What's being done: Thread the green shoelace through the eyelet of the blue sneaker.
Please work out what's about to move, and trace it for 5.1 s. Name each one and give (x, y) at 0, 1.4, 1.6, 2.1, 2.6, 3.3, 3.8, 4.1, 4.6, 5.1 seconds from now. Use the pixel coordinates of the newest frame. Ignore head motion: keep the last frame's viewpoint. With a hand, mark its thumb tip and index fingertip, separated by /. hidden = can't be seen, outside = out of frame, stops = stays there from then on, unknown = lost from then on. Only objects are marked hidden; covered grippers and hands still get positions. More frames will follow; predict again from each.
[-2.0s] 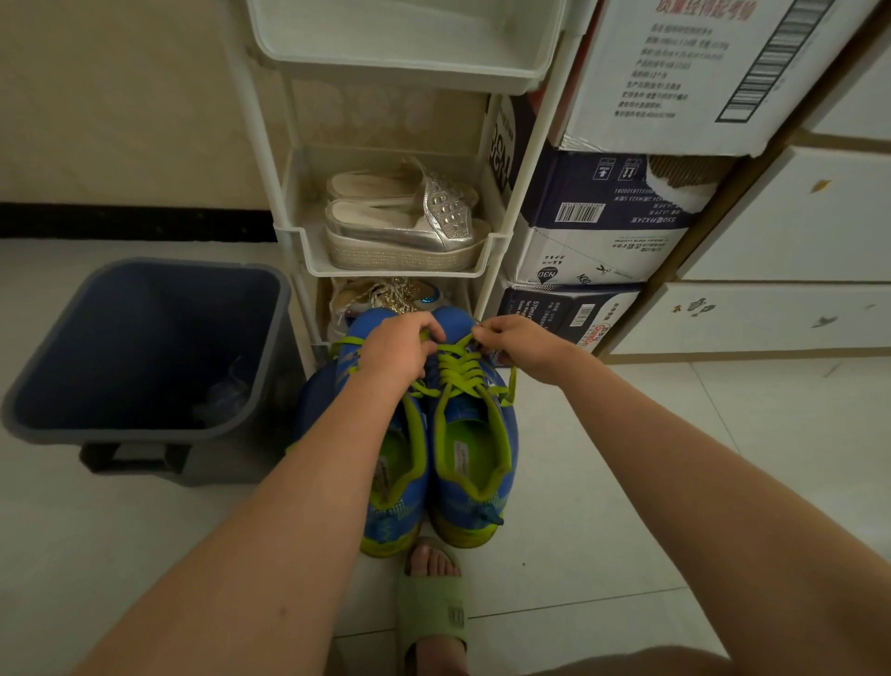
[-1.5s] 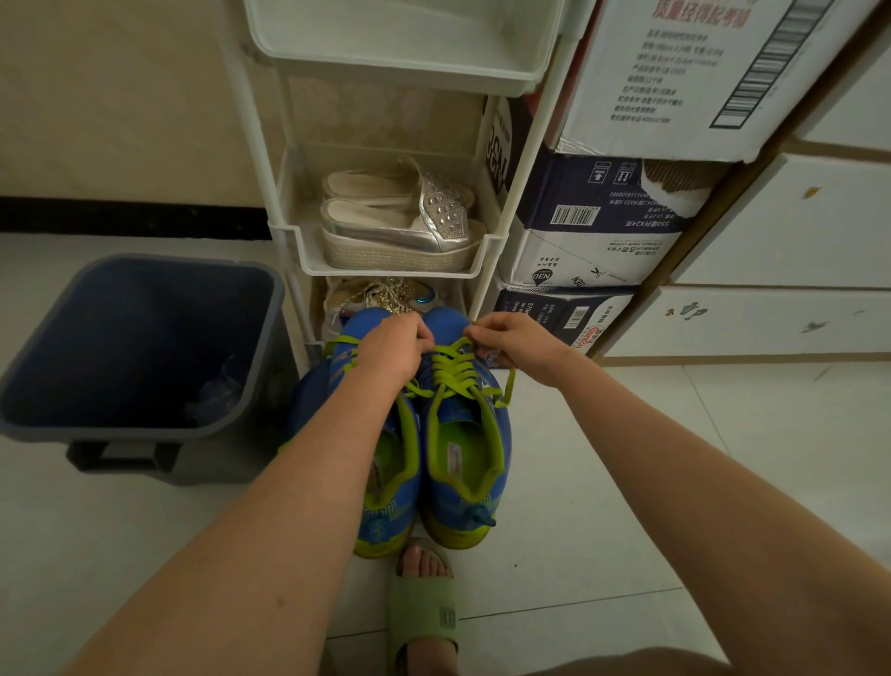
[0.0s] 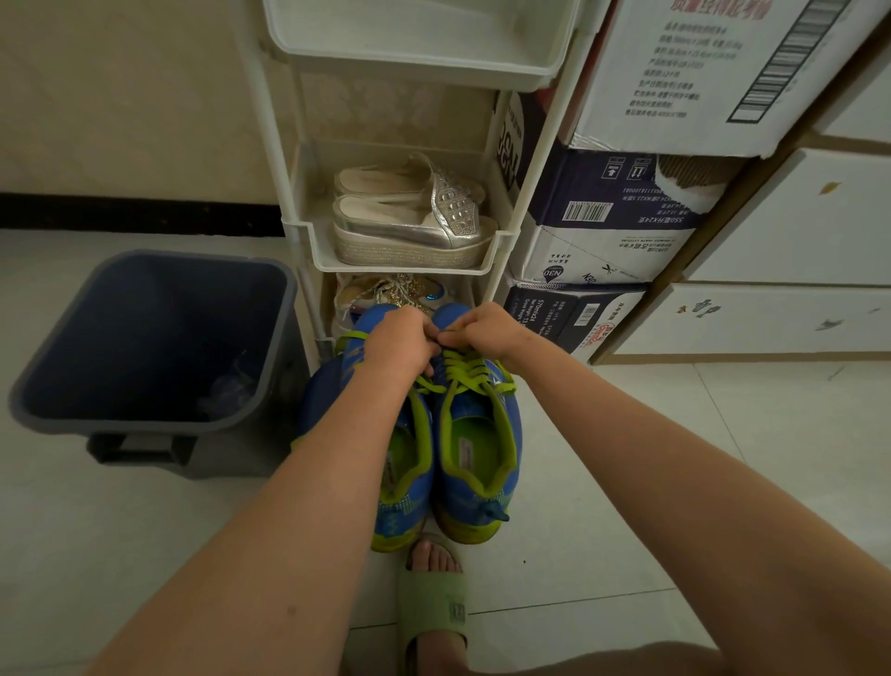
left hand: (437, 341)/(441, 335) (434, 352)/(435, 342) (433, 347)/(431, 334) (428, 348)/(431, 333) (429, 332)/(440, 336) (439, 334)/(441, 338) (446, 338)/(448, 341) (446, 330)/(444, 336) (434, 353)/(437, 357) (445, 347)/(446, 347)
right hand: (430, 342)/(432, 344) (468, 333)/(467, 343) (468, 335)/(467, 341) (469, 336)/(468, 340) (473, 332)/(464, 338) (474, 340)/(475, 344) (474, 336)/(473, 343) (474, 336)/(473, 341) (484, 349)/(483, 345) (477, 347)/(476, 350)

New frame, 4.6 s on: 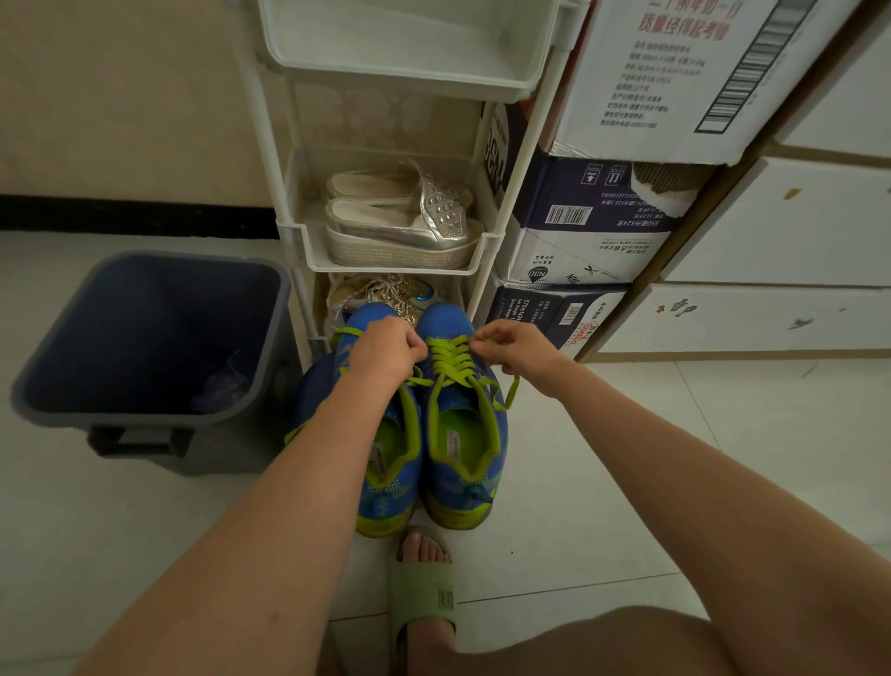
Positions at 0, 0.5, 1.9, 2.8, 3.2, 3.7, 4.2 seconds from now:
right hand: (471, 345)/(470, 342) (465, 343)/(464, 346) (468, 358)/(468, 356) (447, 337)/(449, 336) (431, 345)/(442, 349) (460, 330)/(459, 333) (467, 352)/(466, 350)

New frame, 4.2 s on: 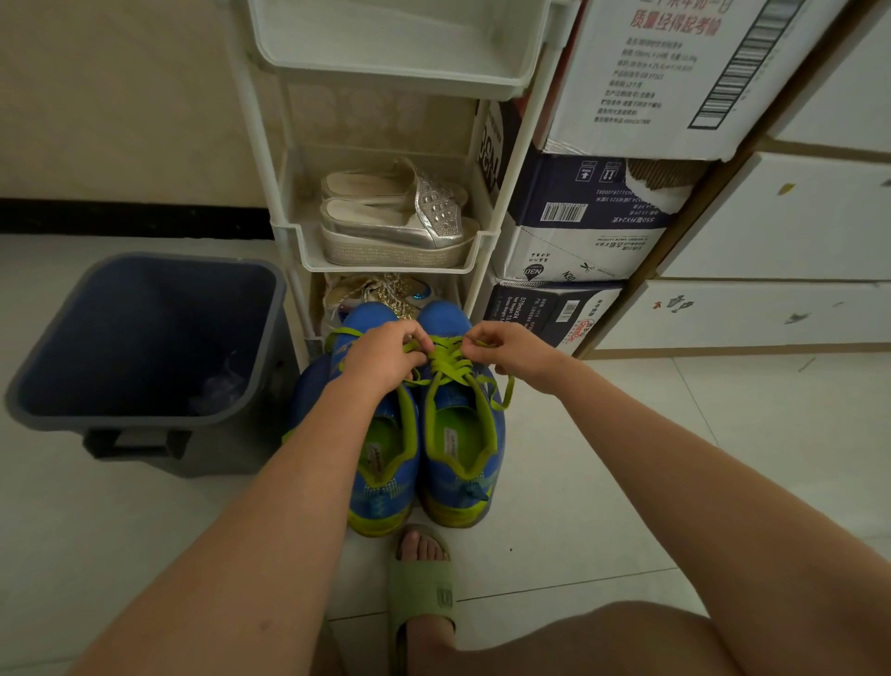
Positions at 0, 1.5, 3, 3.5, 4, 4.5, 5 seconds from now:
left hand: (424, 354)/(430, 348) (434, 365)/(438, 360) (435, 352)/(435, 352) (436, 371)/(438, 361) (437, 354)/(436, 354) (428, 371)/(432, 364) (437, 356)/(434, 355)
right hand: (463, 351)/(462, 348) (471, 364)/(470, 360) (468, 360)/(467, 360) (472, 372)/(471, 366) (468, 355)/(465, 364) (476, 371)/(475, 370) (475, 360)/(473, 371)

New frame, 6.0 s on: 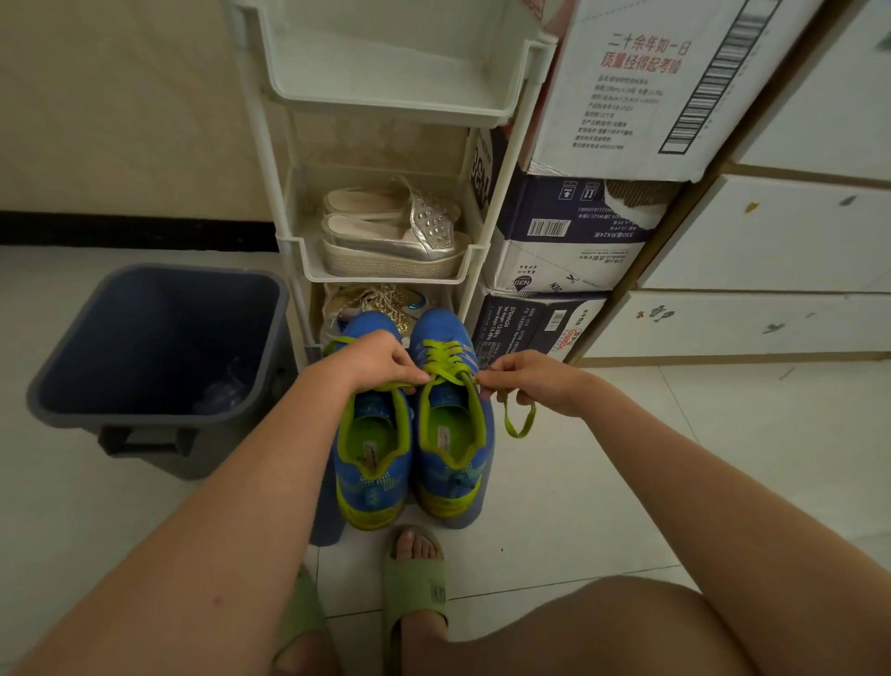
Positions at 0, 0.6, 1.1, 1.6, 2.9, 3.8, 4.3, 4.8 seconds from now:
green shoelace: (445, 364) (445, 366) (444, 317) (449, 302) (442, 335) (444, 328) (452, 336) (444, 354)
left hand: (431, 374)/(419, 387) (409, 370)/(395, 368) (470, 189)/(469, 164) (488, 184)/(455, 139) (489, 253)/(487, 248) (480, 245)/(489, 228) (454, 249)/(476, 262) (321, 302)/(321, 292)
right hand: (475, 377)/(484, 393) (497, 380)/(504, 393) (516, 174)/(501, 183) (500, 119)/(483, 128) (478, 186)/(469, 215) (472, 265)/(462, 248) (462, 283)/(438, 258) (566, 338)/(558, 344)

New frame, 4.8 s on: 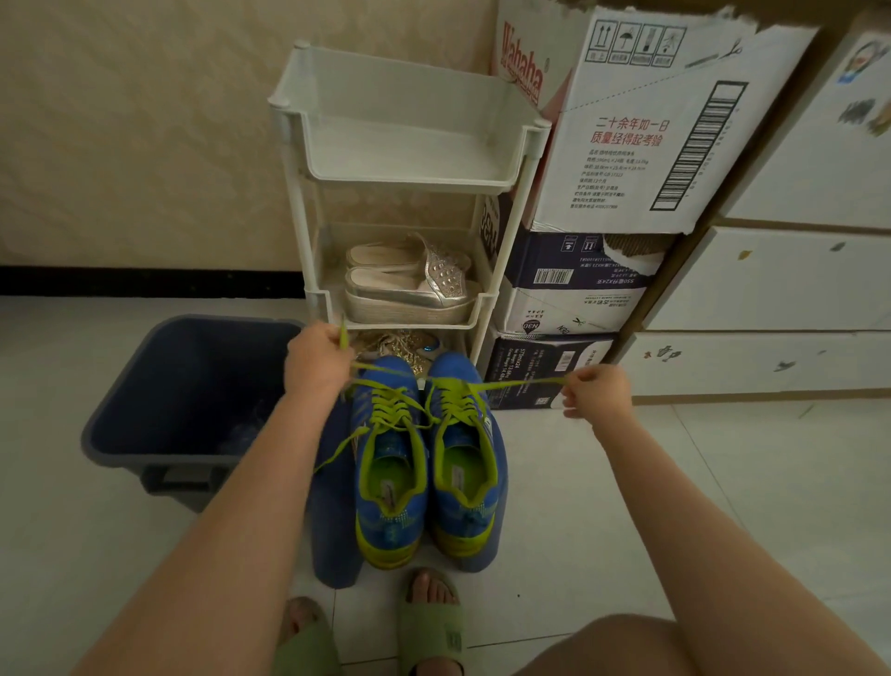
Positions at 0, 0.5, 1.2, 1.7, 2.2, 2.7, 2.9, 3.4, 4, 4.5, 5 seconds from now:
left hand: (345, 349)/(345, 340) (419, 391)/(427, 384) (421, 404)/(422, 411) (434, 403)/(421, 414) (439, 400)/(428, 420) (449, 367)/(446, 395) (456, 367)/(474, 382) (482, 399)/(486, 401) (467, 379)/(474, 392) stops
right hand: (573, 380)/(565, 386) (504, 414)/(480, 404) (520, 417)/(519, 422) (481, 420)/(478, 410) (476, 421)/(478, 424) (490, 434)/(491, 432) (492, 412)/(497, 412) (458, 383)/(468, 369) (474, 389)/(463, 379) (482, 385)/(486, 386) (475, 371)/(479, 380)

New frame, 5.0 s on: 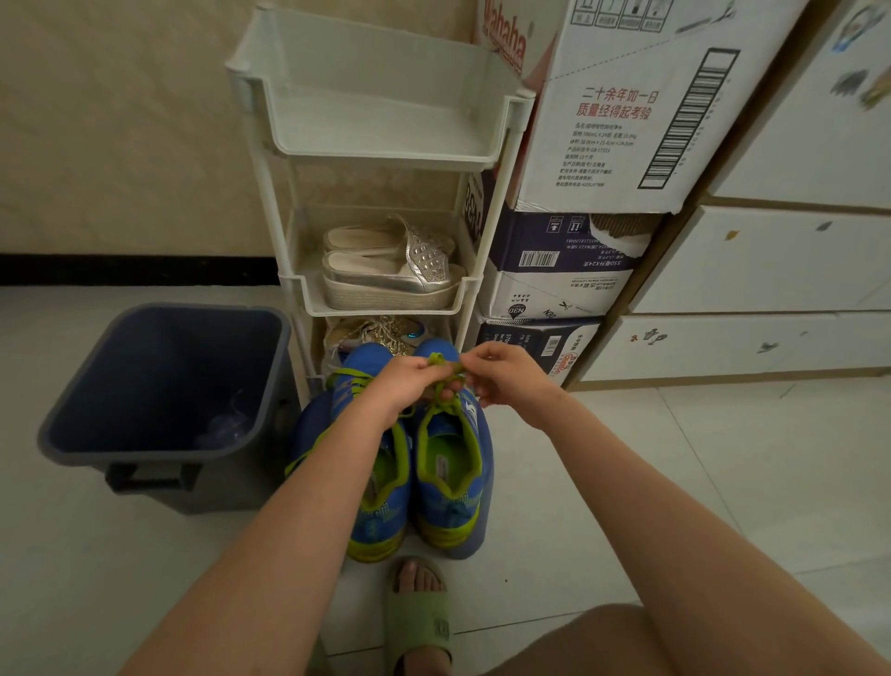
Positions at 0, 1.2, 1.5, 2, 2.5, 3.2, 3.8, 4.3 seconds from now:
green shoelace: (447, 379) (462, 386) (464, 386) (459, 384) (450, 388) (442, 396) stops
left hand: (456, 368)/(462, 378) (445, 375)/(458, 362) (451, 377)/(460, 364) (444, 378)/(452, 374) (447, 380)/(446, 375) (397, 383)/(375, 388) (411, 375)/(408, 374) (389, 388)/(385, 391)
right hand: (458, 358)/(463, 367) (465, 403)/(458, 405) (455, 402)/(458, 402) (466, 397)/(450, 374) (457, 380)/(454, 381) (491, 409)/(496, 409) (470, 376)/(471, 387) (479, 394)/(481, 396)

